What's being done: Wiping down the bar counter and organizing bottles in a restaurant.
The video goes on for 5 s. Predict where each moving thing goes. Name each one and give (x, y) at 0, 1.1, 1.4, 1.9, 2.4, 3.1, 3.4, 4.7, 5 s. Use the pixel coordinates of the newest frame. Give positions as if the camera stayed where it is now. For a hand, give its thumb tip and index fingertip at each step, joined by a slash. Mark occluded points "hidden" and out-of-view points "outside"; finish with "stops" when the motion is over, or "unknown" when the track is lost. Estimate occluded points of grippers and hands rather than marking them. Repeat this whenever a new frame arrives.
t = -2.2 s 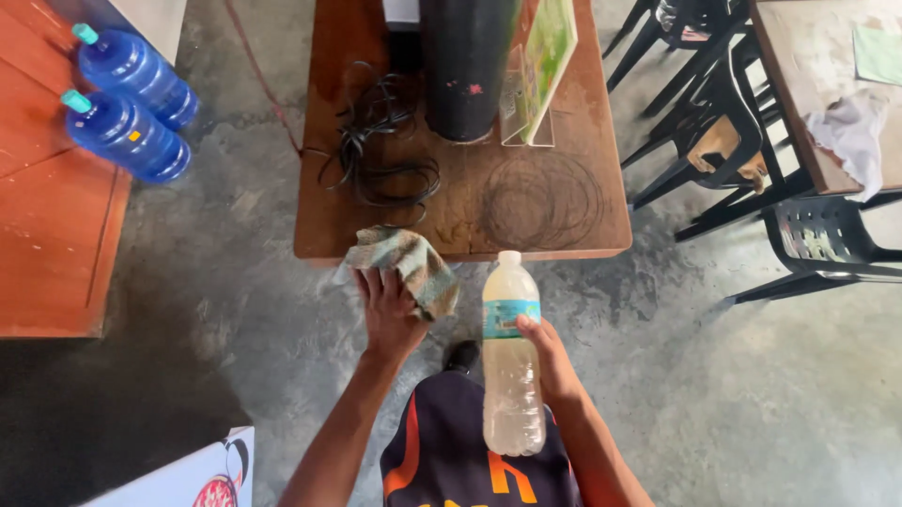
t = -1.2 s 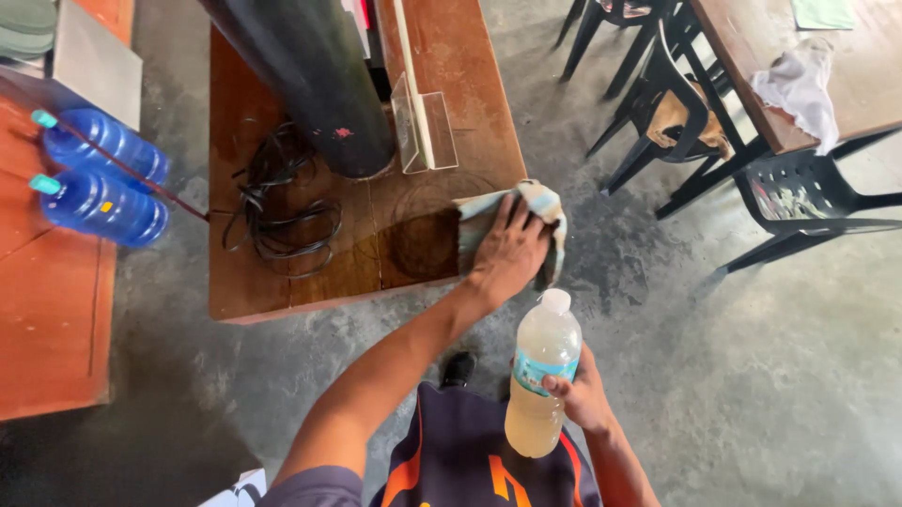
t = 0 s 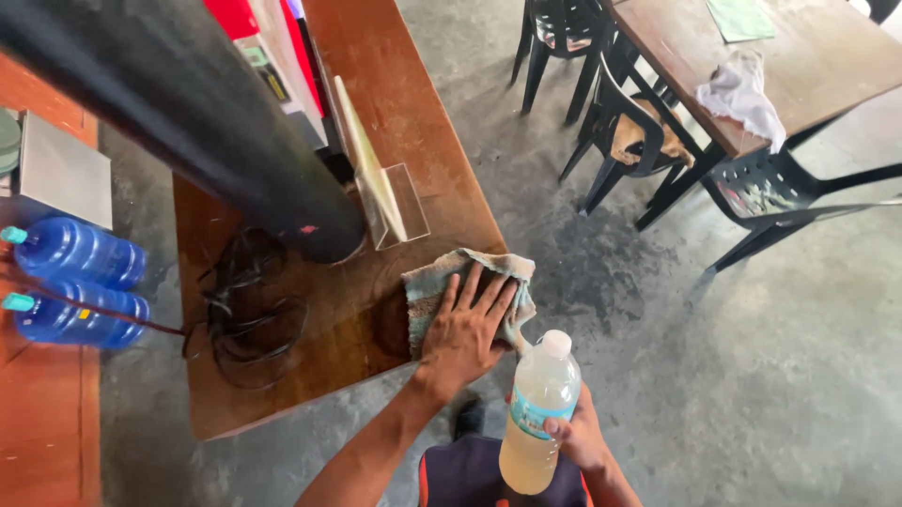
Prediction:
grey-green cleaning rag: (468, 296) (467, 177) (448, 138) (406, 34) outside outside outside outside outside
clear plastic bottle with teal label: (540, 413) (630, 288) (613, 250) (549, 167) (504, 65) outside outside outside outside
left hand: (506, 344)/(511, 279) (500, 195)/(489, 150) (480, 146)/(463, 100) (433, 41)/(411, 0) outside outside outside outside outside
right hand: (550, 422)/(527, 374) (662, 262)/(624, 244) (640, 220)/(607, 200) (557, 123)/(538, 122) (488, 25)/(499, 10) outside outside outside outside

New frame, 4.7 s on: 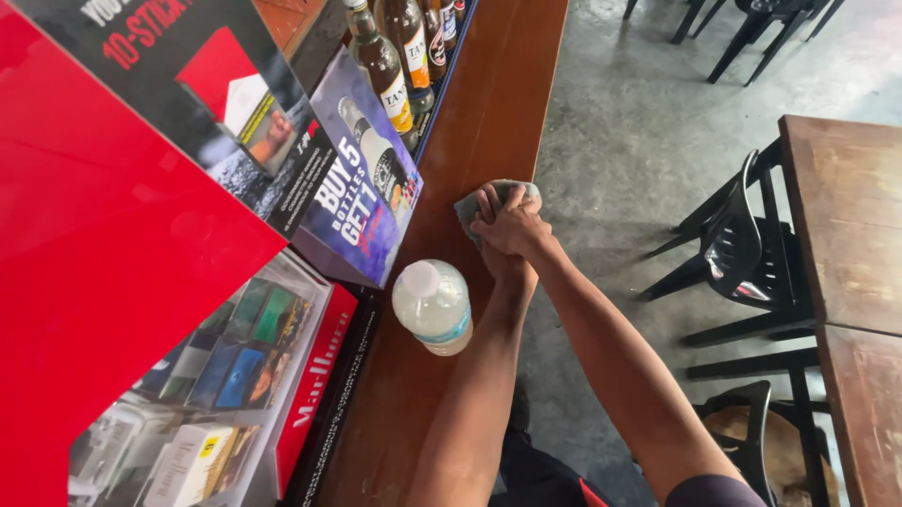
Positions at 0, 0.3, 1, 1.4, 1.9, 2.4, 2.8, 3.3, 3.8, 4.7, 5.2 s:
grey-green cleaning rag: (495, 208) (489, 199) (484, 203) (485, 202) (485, 199) (493, 204) (493, 198) (495, 191) (496, 179) (487, 117) (488, 110)
left hand: (519, 220)/(503, 184) (521, 208)/(501, 174) (507, 211)/(491, 180) (509, 211)/(492, 179) (515, 208)/(496, 173) (522, 206)/(503, 168) (524, 201)/(507, 164) (522, 196)/(505, 161) (522, 181)/(505, 149) (513, 125)/(498, 107) (509, 127)/(494, 110)
right hand: (473, 228)/(524, 184) (465, 211)/(523, 163) (460, 206)/(519, 167) (461, 205)/(521, 166) (463, 200)/(522, 164) (473, 201)/(521, 171) (471, 201)/(520, 170) (470, 194)/(521, 162) (468, 182)/(537, 142) (465, 115)/(534, 86) (468, 103)/(525, 84)

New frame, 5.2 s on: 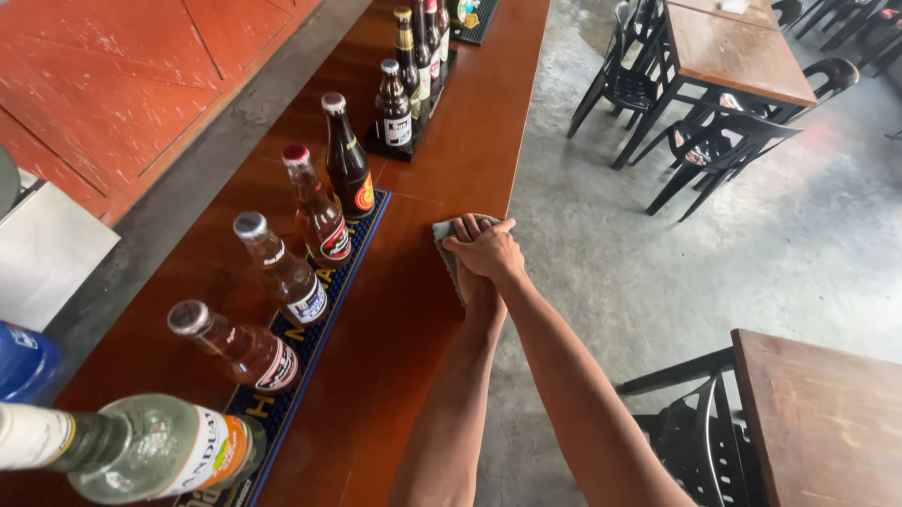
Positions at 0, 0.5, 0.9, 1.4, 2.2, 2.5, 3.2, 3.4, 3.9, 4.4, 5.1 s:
grey-green cleaning rag: (465, 245) (458, 250) (460, 248) (464, 238) (460, 230) (460, 231) (456, 231) (452, 245) (428, 276) outside outside
left hand: (487, 264)/(472, 245) (488, 261)/(474, 242) (487, 256)/(472, 235) (492, 246)/(478, 223) (492, 244)/(478, 206) (490, 243)/(473, 210) (485, 239)/(471, 215) (497, 260)/(480, 229) (485, 461)/(465, 424) unknown
right hand: (445, 240)/(503, 219) (437, 247)/(496, 232) (443, 243)/(498, 230) (446, 233)/(501, 221) (444, 226)/(495, 216) (443, 226)/(494, 217) (438, 229)/(489, 217) (433, 240)/(486, 225) (400, 289)/(429, 248) outside outside

